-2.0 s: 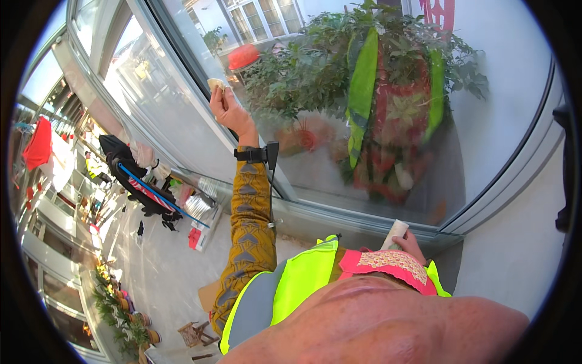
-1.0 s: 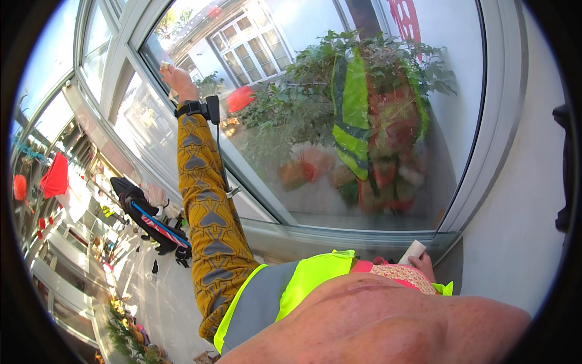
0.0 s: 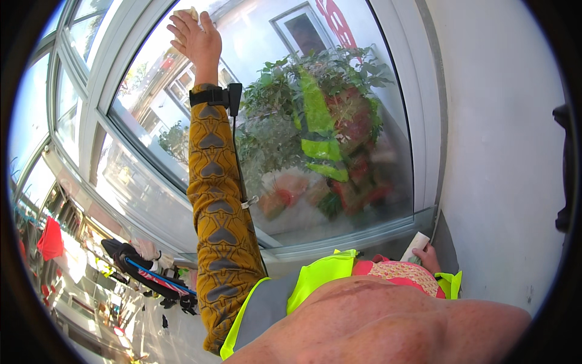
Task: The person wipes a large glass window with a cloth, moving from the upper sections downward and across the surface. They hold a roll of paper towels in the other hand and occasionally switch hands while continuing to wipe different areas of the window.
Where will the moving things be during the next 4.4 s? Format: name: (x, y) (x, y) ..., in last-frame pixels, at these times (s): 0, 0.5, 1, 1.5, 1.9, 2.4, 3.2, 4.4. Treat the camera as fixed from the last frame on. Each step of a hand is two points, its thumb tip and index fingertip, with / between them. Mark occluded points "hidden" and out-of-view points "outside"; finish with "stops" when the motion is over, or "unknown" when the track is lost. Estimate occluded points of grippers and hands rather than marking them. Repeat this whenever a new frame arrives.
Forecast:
crumpled cream paper towel: (192, 14) (213, 2) outside (197, 10) (171, 25) (145, 45) (151, 98) (271, 62)
white paper towel roll: (416, 247) (400, 246) (410, 248) (416, 247) (417, 246) (417, 248) (410, 245) (404, 246)
left hand: (206, 13)/(178, 10) outside outside outside outside (163, 32)/(138, 43) (169, 90)/(145, 95) (317, 83)/(279, 44)
right hand: (414, 250)/(415, 242) (399, 249)/(399, 240) (409, 252)/(411, 243) (414, 251)/(416, 242) (415, 250)/(417, 241) (415, 251)/(416, 243) (409, 250)/(409, 241) (402, 250)/(402, 243)

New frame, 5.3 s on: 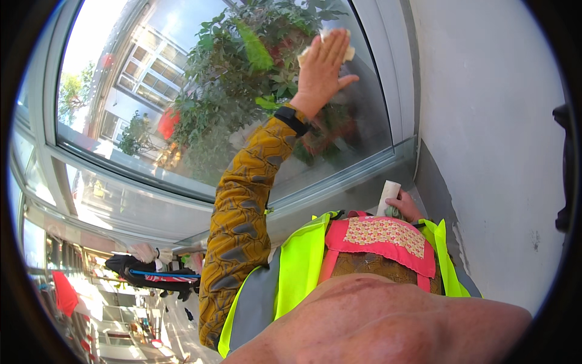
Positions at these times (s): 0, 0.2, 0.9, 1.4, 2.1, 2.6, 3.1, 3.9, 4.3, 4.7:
crumpled cream paper towel: (326, 50) (339, 114) (253, 9) (361, 125) (278, 156) (313, 102) (204, 116) (212, 130) (213, 98) (298, 159)
white paper towel roll: (388, 197) (393, 200) (400, 201) (411, 214) (406, 203) (405, 200) (407, 200) (407, 195) (410, 193) (412, 191)
green cloth: (393, 212) (397, 216) (402, 218) (411, 233) (409, 221) (410, 217) (411, 216) (413, 211) (415, 209) (417, 206)
left hand: (357, 78)/(345, 36) (342, 143)/(345, 115) (318, 32)/outside (372, 145)/(370, 120) (283, 170)/(287, 153) (340, 127)/(328, 96) (241, 126)/(197, 107) (248, 138)/(205, 121) (256, 119)/(210, 88) (314, 171)/(303, 153)
right hand: (387, 201)/(386, 190) (392, 203)/(392, 192) (399, 202)/(401, 191) (409, 215)/(412, 205) (404, 204)/(405, 194) (403, 200)/(403, 190) (405, 199)/(405, 193) (405, 194)/(405, 187) (408, 194)/(407, 187) (411, 194)/(410, 186)

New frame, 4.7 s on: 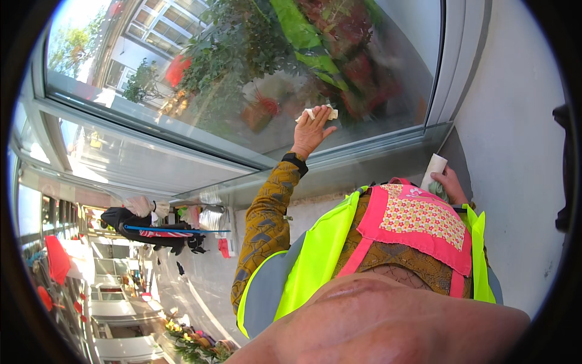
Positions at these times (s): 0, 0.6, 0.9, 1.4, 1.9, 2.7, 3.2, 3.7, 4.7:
crumpled cream paper towel: (318, 114) (125, 101) (125, 88) (126, 61) hidden hidden (160, 127) (229, 102) (228, 149)
white paper towel roll: (434, 172) (427, 171) (423, 171) (423, 168) (422, 174) (423, 172) (427, 173) (432, 173) (449, 180)
green cloth: (436, 189) (428, 186) (424, 186) (424, 184) (423, 190) (426, 187) (428, 187) (434, 188) (450, 195)
left hand: (334, 130)/(326, 108) (126, 84)/(121, 109) outside (154, 41)/(119, 63) outside (139, 65)/(117, 86) (159, 120)/(160, 130) (269, 94)/(224, 103) (239, 140)/(225, 151)
right hand: (433, 175)/(432, 167) (428, 173)/(426, 166) (424, 174)/(422, 167) (424, 170)/(421, 164) (423, 176)/(421, 168) (423, 176)/(420, 171) (427, 176)/(425, 170) (433, 176)/(431, 171) (446, 182)/(446, 179)

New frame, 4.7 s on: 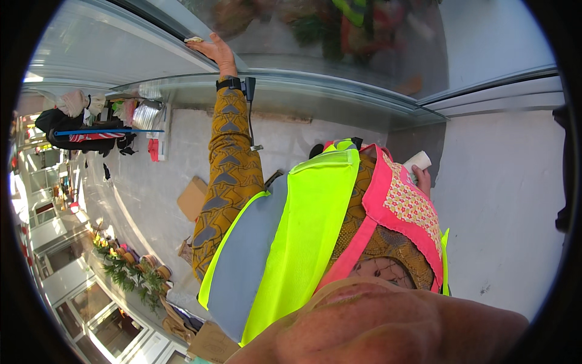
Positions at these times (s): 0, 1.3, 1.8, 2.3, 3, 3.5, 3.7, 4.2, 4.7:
crumpled cream paper towel: (194, 40) (218, 41) outside (249, 46) outside hidden outside (297, 39) (287, 10)
white paper towel roll: (416, 165) (415, 164) (409, 156) (415, 166) (407, 154) (403, 152) (400, 150) (405, 157) (404, 152)
green cloth: (412, 178) hidden hidden hidden (403, 167) (397, 164) (395, 163) (400, 172) (401, 168)
left hand: (211, 33)/(187, 42) (217, 28)/(216, 42) outside (257, 31)/(248, 49) outside unknown
right hand: (415, 166)/(413, 161) (413, 167)/(412, 163) (406, 160)/(407, 153) (413, 168)/(413, 162) (406, 157)/(406, 150) (402, 156)/(402, 148) (399, 153)/(399, 144) (405, 159)/(404, 152) (404, 154)/(403, 148)

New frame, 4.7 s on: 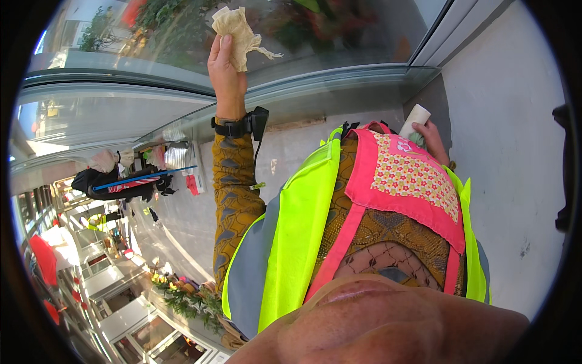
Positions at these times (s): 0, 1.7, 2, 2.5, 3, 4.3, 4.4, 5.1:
crumpled cream paper towel: (236, 35) hidden hidden (258, 29) (286, 40) outside (416, 12) hidden
white paper towel roll: (415, 122) (407, 129) (407, 136) (408, 143) (404, 141) (387, 146) stops
green cloth: (416, 139) (407, 147) (407, 155) (408, 163) (404, 161) (380, 164) stops
right hand: (415, 124)/(413, 118) (408, 129)/(406, 124) (407, 136)/(406, 130) (408, 142)/(408, 137) (404, 141)/(403, 135) (388, 144)/(389, 138) (387, 145)/(388, 138) (389, 149)/(390, 142)

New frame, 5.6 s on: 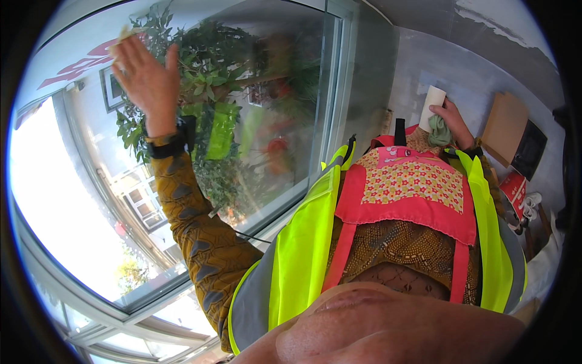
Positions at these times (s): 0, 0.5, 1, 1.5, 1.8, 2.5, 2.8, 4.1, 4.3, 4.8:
crumpled cream paper towel: (125, 38) (181, 49) (88, 40) (269, 22) (280, 62) (297, 130) (261, 81) (279, 76) (295, 140) (234, 180)
white paper towel roll: (432, 107) (426, 108) (427, 104) (428, 112) (433, 121) (425, 120) (432, 121) (433, 126) (431, 127) (440, 123)
green cloth: (439, 130) (434, 130) (434, 126) (438, 134) (441, 143) (433, 141) (437, 143) (439, 148) (437, 148) (444, 145)
left hand: (171, 47)/(132, 37) (218, 75)/(187, 51) (147, 35)/(104, 33) (283, 51)/(272, 28) (300, 52)/(303, 37) (292, 150)/(296, 134) (261, 105)/(261, 86) (278, 106)/(279, 88) (287, 164)/(288, 149) (248, 201)/(233, 181)
right hand: (432, 107)/(429, 99) (425, 108)/(422, 100) (426, 103)/(423, 95) (426, 110)/(424, 103) (430, 120)/(432, 114) (424, 119)/(422, 112) (430, 119)/(429, 114) (433, 123)/(432, 120) (431, 124)/(430, 120) (440, 119)/(438, 118)

